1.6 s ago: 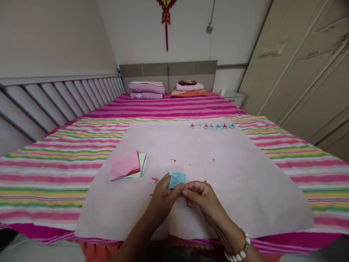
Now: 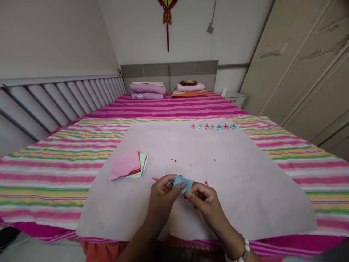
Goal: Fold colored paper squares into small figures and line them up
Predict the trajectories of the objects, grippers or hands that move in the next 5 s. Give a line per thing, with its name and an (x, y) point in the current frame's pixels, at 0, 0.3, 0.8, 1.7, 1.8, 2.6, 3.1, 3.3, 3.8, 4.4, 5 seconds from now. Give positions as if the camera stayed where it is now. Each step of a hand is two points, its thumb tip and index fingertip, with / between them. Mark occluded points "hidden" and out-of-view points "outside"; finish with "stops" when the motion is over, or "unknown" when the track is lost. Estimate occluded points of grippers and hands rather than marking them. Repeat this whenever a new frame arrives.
left hand: (185, 184)/(182, 180) (186, 185)/(176, 179) (181, 180)/(179, 182) (187, 182)/(185, 191) (186, 181)/(184, 191) (184, 182)/(184, 190) (185, 186)/(182, 178) (185, 186)/(184, 183) (182, 187)/(186, 188) (186, 185)/(180, 168) (180, 175)/(184, 183)
right hand: (185, 193)/(190, 200) (186, 193)/(192, 199) (185, 195)/(191, 200) (189, 182)/(192, 192) (187, 186)/(191, 196) (188, 186)/(188, 188) (189, 185)/(190, 174) (189, 187)/(190, 180) (192, 191)/(191, 187) (188, 186)/(189, 180) (190, 179)/(187, 184)

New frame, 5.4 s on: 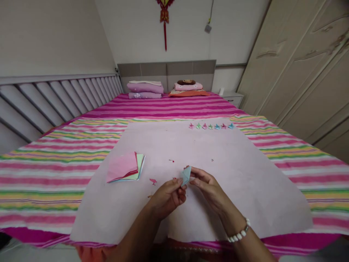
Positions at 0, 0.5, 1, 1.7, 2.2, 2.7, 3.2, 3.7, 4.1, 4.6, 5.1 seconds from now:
light blue folded paper figure: (186, 175) (189, 178) (184, 180) (186, 188) (185, 182) (185, 184) (184, 183) (182, 183) (180, 177) (179, 178) (180, 181)
left hand: (184, 179)/(184, 183) (183, 177)/(189, 182) (184, 180)/(187, 182) (182, 183)/(186, 183) (188, 187)/(183, 183) (185, 181)/(184, 187) (177, 177)/(181, 187) (177, 176)/(178, 183) (178, 177)/(179, 175) (178, 177)/(179, 172) (179, 182)/(181, 175)
right hand: (192, 180)/(187, 169) (194, 176)/(194, 180) (189, 180)/(190, 181) (191, 184)/(190, 182) (186, 183)/(187, 181) (186, 183)/(188, 185) (189, 178)/(187, 186) (189, 180)/(190, 184) (190, 181)/(187, 183) (187, 184)/(183, 185) (182, 186)/(181, 184)

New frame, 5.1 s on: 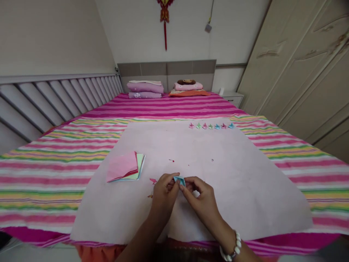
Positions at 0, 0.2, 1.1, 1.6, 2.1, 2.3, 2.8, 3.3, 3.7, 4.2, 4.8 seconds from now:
light blue folded paper figure: (180, 180) (183, 183) (182, 181) (183, 181) (181, 185) (181, 187) (185, 180) (185, 184) (185, 187) (185, 187) (185, 184)
left hand: (179, 181)/(181, 174) (180, 185)/(184, 177) (182, 184)/(184, 182) (185, 179)/(185, 180) (180, 177)/(180, 185) (181, 177)/(180, 186) (182, 182)/(178, 181) (185, 186)/(182, 182) (188, 188)/(183, 185) (184, 186)/(184, 182) (185, 185)/(183, 186)
right hand: (182, 186)/(181, 184) (186, 184)/(182, 178) (188, 178)/(184, 181) (181, 186)/(187, 192) (178, 189)/(183, 199) (178, 191)/(183, 199) (185, 186)/(186, 176) (187, 187)/(188, 180) (186, 189)/(185, 185) (187, 186)/(185, 182) (189, 187)/(188, 184)

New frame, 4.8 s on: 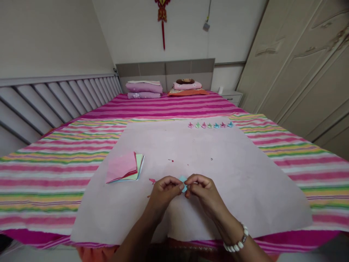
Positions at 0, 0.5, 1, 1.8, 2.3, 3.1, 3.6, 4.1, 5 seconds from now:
light blue folded paper figure: (184, 183) (184, 181) (183, 182) (183, 180) (181, 181) (182, 187) (182, 188) (182, 188) (183, 172)
left hand: (183, 185)/(182, 186) (185, 186)/(180, 184) (185, 184)/(184, 189) (182, 185)/(179, 183) (182, 186)/(181, 178) (182, 187)/(186, 190) (183, 189)/(179, 198) (180, 182)/(179, 194) (180, 172)/(183, 172)
right hand: (188, 186)/(186, 184) (183, 184)/(185, 182) (184, 183)/(186, 185) (184, 182)/(189, 181) (184, 184)/(185, 177) (184, 185)/(184, 189) (183, 187)/(184, 191) (183, 183)/(187, 188) (185, 167)/(185, 171)

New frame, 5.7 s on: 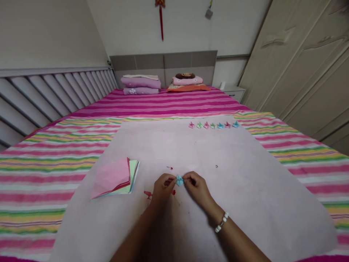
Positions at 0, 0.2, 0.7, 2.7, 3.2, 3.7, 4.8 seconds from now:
light blue folded paper figure: (179, 180) (180, 180) (181, 180) (187, 126) (185, 126) stops
right hand: (184, 179)/(183, 181) (181, 180)/(180, 179) (186, 179)/(185, 180) (187, 127)/(188, 126) unknown

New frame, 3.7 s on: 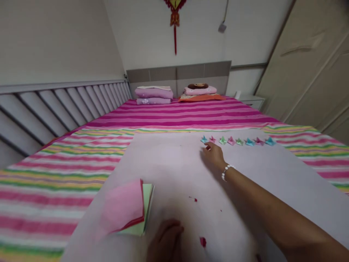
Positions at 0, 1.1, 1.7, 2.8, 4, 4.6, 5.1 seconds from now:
red and pink paper square: hidden hidden hidden (135, 213) (166, 243) (177, 252) (190, 260)
left hand: (178, 236)/(183, 233) (132, 219)/(132, 207) (133, 219)/(132, 207) (129, 214)/(132, 207) (138, 237)/(159, 227) (170, 261)/(176, 252) outside
right hand: (204, 149)/(203, 145) (150, 222)/(142, 217) (150, 224)/(141, 215) (150, 228)/(141, 212) (185, 231)/(185, 228) (194, 245)/(193, 237) outside

